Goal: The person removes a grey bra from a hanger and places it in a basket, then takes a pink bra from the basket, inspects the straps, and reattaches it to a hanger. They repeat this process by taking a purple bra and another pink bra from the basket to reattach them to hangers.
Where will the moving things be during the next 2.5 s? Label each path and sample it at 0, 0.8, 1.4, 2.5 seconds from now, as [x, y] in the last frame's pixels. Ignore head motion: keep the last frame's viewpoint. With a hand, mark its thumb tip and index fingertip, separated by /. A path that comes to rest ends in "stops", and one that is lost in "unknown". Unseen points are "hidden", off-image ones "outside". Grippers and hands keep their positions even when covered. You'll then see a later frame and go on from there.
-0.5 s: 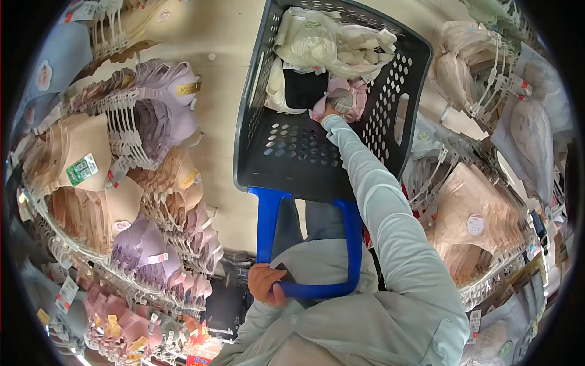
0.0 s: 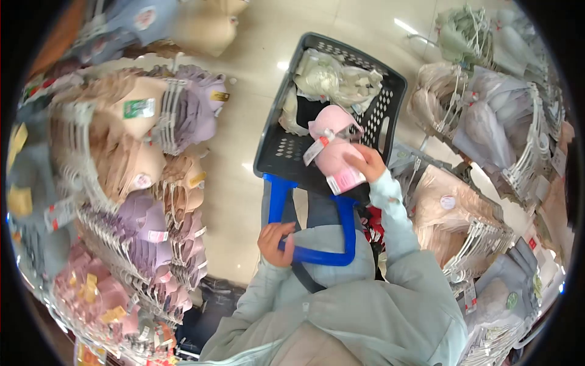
pink bra on a hanger: [335, 146] [205, 295] [205, 341] [208, 343]
left hand: [291, 235]/[292, 225] [211, 310]/[201, 284] [196, 289]/[177, 281] [177, 340]/[174, 329]
right hand: [346, 159]/[341, 153] [213, 299]/[199, 277] [188, 339]/[180, 332] [190, 336]/[198, 330]

